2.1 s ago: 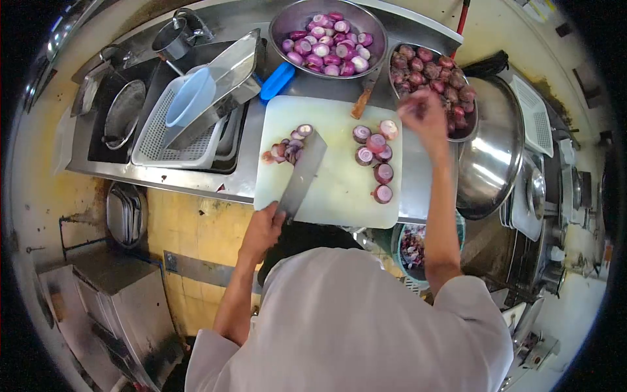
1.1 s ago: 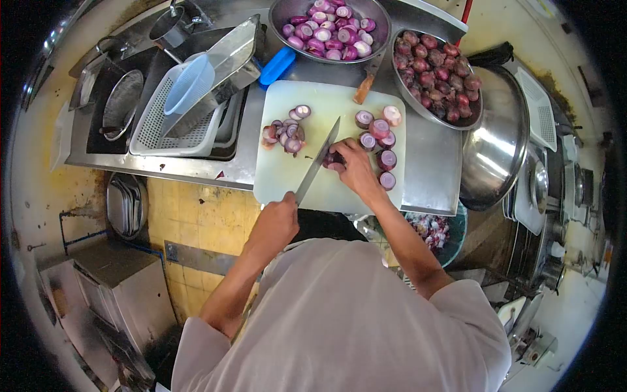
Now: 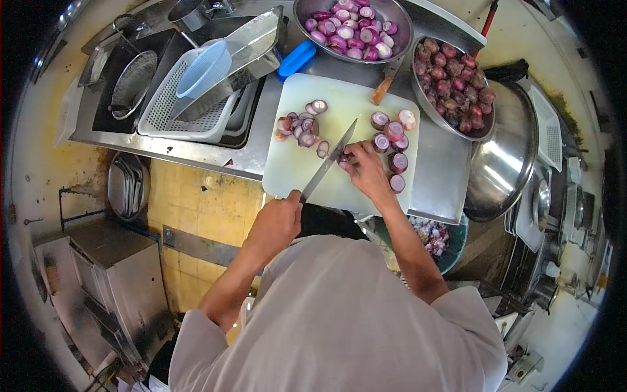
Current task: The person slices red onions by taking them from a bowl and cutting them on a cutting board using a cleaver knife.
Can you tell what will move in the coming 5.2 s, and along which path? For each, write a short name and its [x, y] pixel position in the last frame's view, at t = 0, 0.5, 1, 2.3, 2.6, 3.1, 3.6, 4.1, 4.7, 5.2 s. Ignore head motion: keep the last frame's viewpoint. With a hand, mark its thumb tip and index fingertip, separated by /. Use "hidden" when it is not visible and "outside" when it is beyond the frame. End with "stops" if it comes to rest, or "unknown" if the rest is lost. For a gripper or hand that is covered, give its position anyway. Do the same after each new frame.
steel cleaver: [329, 162] [338, 145] [337, 144] [320, 143] [321, 162] [338, 141] [332, 149] [332, 147] [332, 170] [340, 150]
red onion: [346, 158] [344, 158] [375, 163] [383, 167] stops
red onion: hidden hidden hidden [340, 154] [341, 155] [341, 159] [341, 167] [343, 167] [343, 173] [343, 166]
left hand: [299, 207]/[295, 203] [316, 189]/[315, 182] [316, 184]/[312, 178] [297, 187]/[292, 184] [291, 211]/[287, 206] [311, 185]/[312, 179] [311, 189]/[307, 183] [307, 186]/[303, 181] [300, 216]/[293, 212] [308, 199]/[307, 194]
right hand: [344, 166]/[348, 152] [344, 167]/[346, 153] [374, 174]/[382, 155] [339, 163]/[344, 145] [338, 164]/[343, 144] [341, 168]/[345, 149] [343, 176]/[347, 158] [342, 182]/[348, 156] [343, 178]/[347, 162] [354, 171]/[353, 157]

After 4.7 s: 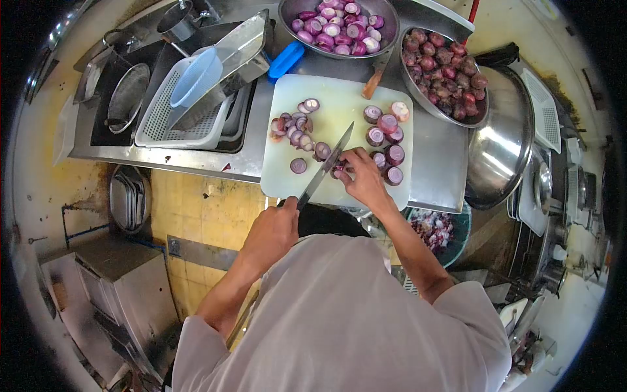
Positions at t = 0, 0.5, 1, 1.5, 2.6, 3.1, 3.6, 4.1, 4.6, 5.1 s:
steel cleaver: [326, 167] [334, 146] [329, 161] [327, 170] [340, 148] [323, 137] [314, 143] [314, 139] [323, 157] [320, 140]
red onion: [340, 170] [339, 163] [341, 168] [342, 168] [389, 146] stops
red onion: hidden hidden hidden hidden hidden [421, 88] [442, 80] [337, 156] [338, 156] [351, 166]
left hand: [298, 214]/[291, 211] [306, 197]/[304, 192] [303, 208]/[297, 206] [297, 221]/[292, 220] [319, 187]/[315, 183] [305, 179]/[302, 173] [297, 186]/[294, 184] [295, 186]/[291, 179] [296, 211]/[293, 206] [299, 180]/[296, 174]
right hand: [339, 174]/[342, 158] [350, 167]/[348, 152] [341, 173]/[343, 158] [341, 175]/[343, 159] [390, 156]/[401, 144] [428, 91]/[420, 82] [438, 91]/[441, 74] [340, 166]/[339, 146] [341, 161]/[338, 147] [352, 171]/[359, 159]

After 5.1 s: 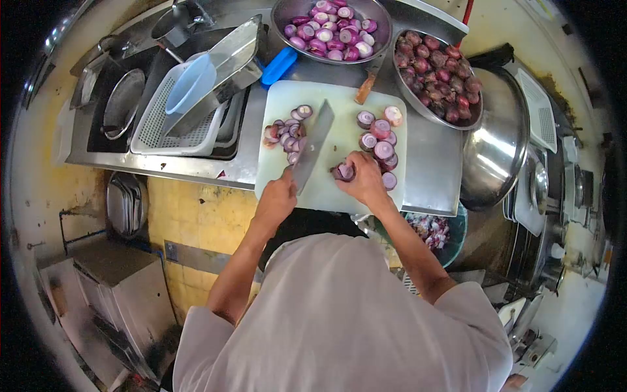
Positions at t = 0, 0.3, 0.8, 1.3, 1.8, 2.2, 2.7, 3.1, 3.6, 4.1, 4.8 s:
steel cleaver: [312, 147] [312, 146] [317, 169] [326, 148] [322, 153] [316, 158] [313, 167] [299, 149] [311, 160] [327, 132] [309, 154]
red onion: [344, 172] [333, 163] [333, 165] [338, 173] [377, 104] stops
red onion: hidden hidden hidden hidden hidden [429, 80] [427, 72] [332, 152] [330, 156] stops
left hand: [293, 187]/[290, 181] [292, 190]/[288, 185] [290, 220]/[284, 218] [304, 190]/[302, 185] [304, 193]/[300, 192] [300, 197]/[293, 197] [290, 207]/[284, 208] [287, 190]/[281, 192] [286, 208]/[281, 205] [307, 180]/[307, 170] [286, 202]/[283, 200]
right hand: [345, 177]/[352, 165] [334, 173]/[335, 153] [331, 174]/[334, 157] [337, 184]/[345, 169] [375, 109]/[383, 102] [426, 80]/[424, 70] [424, 73]/[423, 61] [329, 162]/[331, 144] [331, 161]/[330, 146] [331, 169]/[336, 153] [329, 165]/[330, 150]

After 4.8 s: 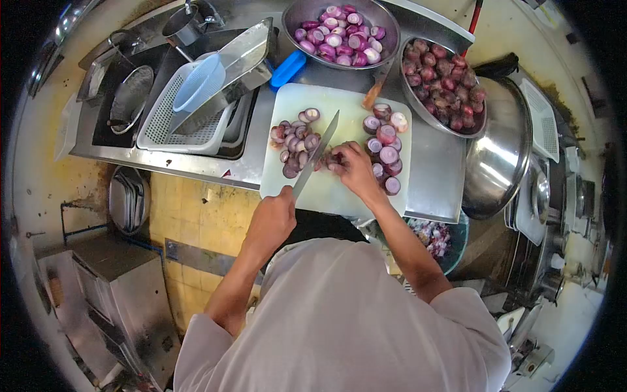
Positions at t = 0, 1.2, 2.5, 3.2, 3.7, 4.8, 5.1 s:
steel cleaver: [315, 156] [328, 151] [312, 149] [323, 162] [306, 154] [326, 171] [334, 154]
red onion: [334, 161] [375, 191] hidden hidden hidden hidden hidden
large red onion: hidden hidden [338, 161] [335, 163] [340, 170] [339, 170] [343, 174]
left hand: [291, 202]/[289, 200] [305, 191]/[302, 190] [293, 195]/[289, 189] [297, 213]/[297, 202] [288, 194]/[285, 189] [298, 223]/[294, 215] [314, 194]/[311, 183]
right hand: [335, 168]/[336, 153] [377, 199]/[383, 185] [333, 171]/[341, 150] [335, 172]/[338, 153] [337, 180]/[348, 158] [340, 177]/[341, 160] [338, 191]/[345, 168]

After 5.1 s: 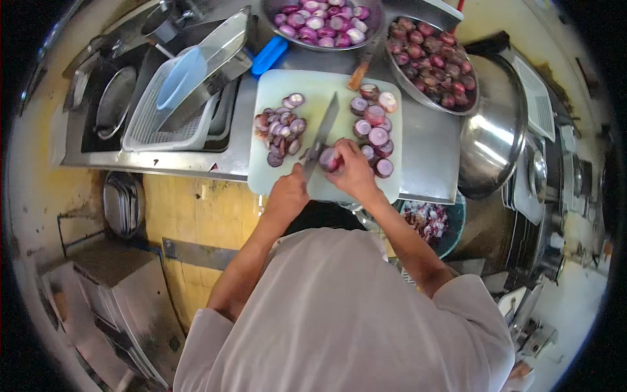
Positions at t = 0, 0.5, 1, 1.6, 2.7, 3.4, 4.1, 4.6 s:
steel cleaver: [320, 138] [317, 143] [295, 140] [288, 132] [302, 150] [296, 134] [309, 145] [313, 129]
large red onion: [331, 159] [380, 162] stops
red onion: hidden hidden [467, 77] [407, 69] [320, 147] [319, 145] [322, 149] [343, 128]
left hand: [302, 181]/[299, 170] [298, 185]/[295, 179] [284, 185]/[282, 185] [279, 175]/[275, 178] [281, 205]/[278, 198] [280, 175]/[276, 169] [291, 195]/[288, 192] [299, 169]/[293, 168]
right hand: [328, 176]/[332, 152] [377, 176]/[393, 159] [460, 74]/[469, 70] [392, 77]/[400, 61] [320, 156]/[319, 138] [320, 155]/[324, 135] [324, 156]/[323, 139] [338, 139]/[352, 122]

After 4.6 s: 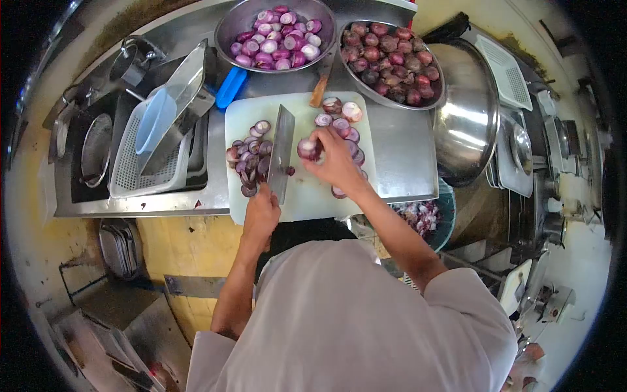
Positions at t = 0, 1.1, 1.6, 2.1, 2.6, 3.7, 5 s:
steel cleaver: [281, 154] [271, 170] [262, 169] [269, 189] [271, 165] [280, 168] [219, 184]
red onion: hidden [407, 58] [288, 173] [288, 174] [297, 180] [291, 178] [314, 168]
pile of onion end slices: [249, 158] [249, 158] [249, 158] [249, 158] [249, 158] [249, 158] [261, 169]
left hand: [275, 195]/[269, 194] [263, 213]/[260, 215] [257, 213]/[253, 209] [262, 245]/[259, 241] [265, 209]/[260, 203] [277, 218]/[274, 214] [222, 219]/[223, 219]
right hand: [305, 161]/[316, 142] [399, 62]/[407, 45] [291, 184]/[286, 163] [290, 183]/[284, 165] [299, 185]/[302, 170] [294, 189]/[292, 172] [261, 180]/[264, 147]

